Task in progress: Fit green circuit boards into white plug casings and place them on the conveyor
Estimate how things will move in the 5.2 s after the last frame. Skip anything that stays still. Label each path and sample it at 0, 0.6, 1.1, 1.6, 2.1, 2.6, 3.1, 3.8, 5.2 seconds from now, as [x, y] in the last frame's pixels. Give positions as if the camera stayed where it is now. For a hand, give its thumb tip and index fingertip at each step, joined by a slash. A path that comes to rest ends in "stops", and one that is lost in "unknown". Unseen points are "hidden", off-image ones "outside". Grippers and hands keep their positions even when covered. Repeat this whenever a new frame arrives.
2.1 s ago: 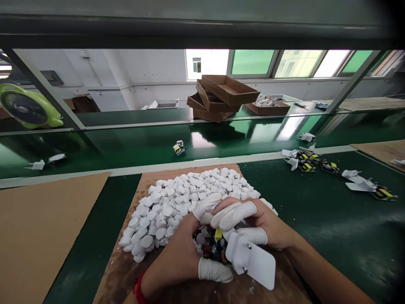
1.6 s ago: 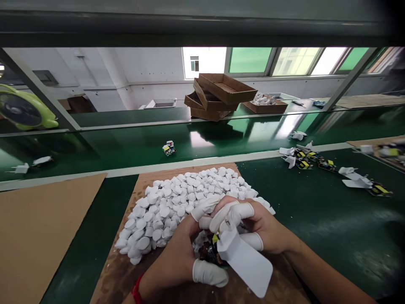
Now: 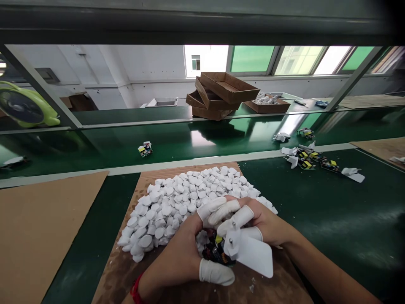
circuit board with white plug: [230, 248] [222, 236] [228, 229] [229, 231] [234, 264] [234, 272] [233, 269] [102, 178] [168, 156]
left hand: [235, 292]/[229, 202] [231, 274]/[227, 201] [224, 254]/[223, 200] [225, 266]/[220, 195] outside/[223, 199] outside/[235, 214] outside/[232, 209] [106, 174]/[106, 174] unknown
right hand: [232, 250]/[221, 252] [231, 268]/[209, 241] [228, 247]/[220, 230] [230, 241]/[220, 231] [255, 282]/[219, 239] [258, 264]/[239, 250] [245, 246]/[233, 235] [234, 203]/[222, 203] unknown

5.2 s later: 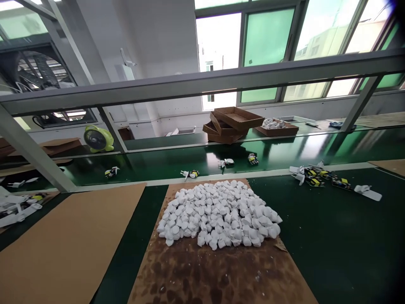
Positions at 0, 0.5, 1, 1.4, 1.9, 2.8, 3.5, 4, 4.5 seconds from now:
circuit board with white plug: [299, 175] [299, 175] [299, 175] [301, 173] [245, 198] [233, 213] [221, 193] [224, 196] [221, 198]

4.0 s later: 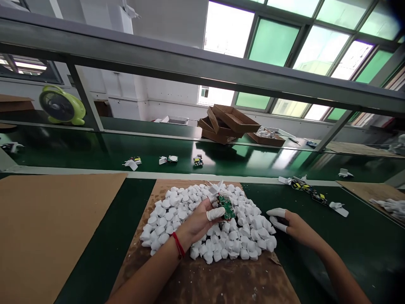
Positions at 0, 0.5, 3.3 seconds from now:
circuit board with white plug: [223, 203] [222, 204] [226, 221]
small white pad: hidden [240, 195] [241, 222]
left hand: [226, 208]/[225, 197] [231, 215]/[228, 194] [239, 246]/[243, 202]
right hand: [273, 221]/[268, 216] [240, 203]/[245, 193] [238, 223]/[225, 209]

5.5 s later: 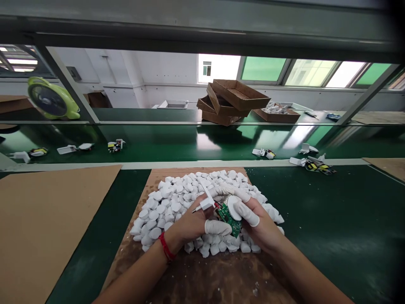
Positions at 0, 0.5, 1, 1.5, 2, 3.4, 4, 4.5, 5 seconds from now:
circuit board with white plug: [221, 213] [219, 210] [220, 215] [222, 215] [197, 180] [205, 178] [241, 225] [244, 226] [244, 230]
small white pad: [234, 207] [233, 209] [236, 212] [238, 217] [209, 183] [215, 187] hidden hidden hidden
small white lump: hidden hidden hidden hidden hidden hidden hidden [244, 206] [240, 216]
left hand: [236, 239]/[239, 194] [240, 238]/[245, 205] [242, 251]/[241, 197] unknown
right hand: [233, 203]/[219, 190] [235, 220]/[219, 184] [235, 222]/[219, 188] [241, 205]/[220, 194] [221, 216]/[213, 212] unknown

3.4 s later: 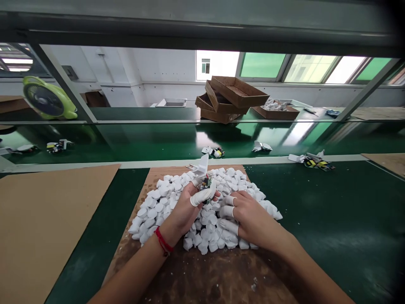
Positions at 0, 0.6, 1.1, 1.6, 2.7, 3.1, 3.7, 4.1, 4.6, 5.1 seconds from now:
circuit board with white plug: [203, 176] [240, 222] [243, 222] [242, 227] [249, 232] [250, 238] [249, 234] [251, 236] [242, 217] [239, 213]
small white lump: hidden hidden [242, 203] [238, 213] [241, 218] [243, 220] [240, 218] [242, 219] [234, 204] hidden
left hand: [215, 189]/[213, 180] [240, 253]/[254, 224] [233, 246]/[238, 196] [231, 247]/[237, 184] [235, 246]/[242, 193] [233, 257]/[243, 191] [234, 257]/[241, 194] [234, 256]/[240, 180] [233, 234]/[228, 175] [231, 219]/[224, 178]

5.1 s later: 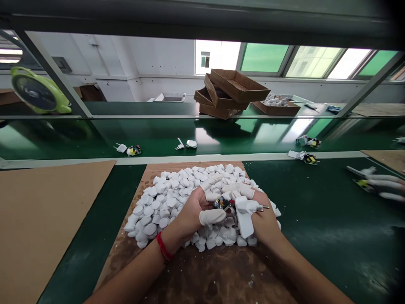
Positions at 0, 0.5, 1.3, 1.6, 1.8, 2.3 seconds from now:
circuit board with white plug: [237, 210] [212, 176] [189, 154] stops
left hand: [229, 218]/[222, 175] [200, 179]/[200, 160] [166, 152]/[174, 140] [190, 167]/[195, 156] [194, 171]/[200, 163] [218, 200]/[227, 185]
right hand: [234, 202]/[228, 210] [227, 202]/[217, 189] [238, 186]/[230, 181] [281, 159]/[277, 154] [289, 170]/[293, 162] [295, 165]/[307, 155]

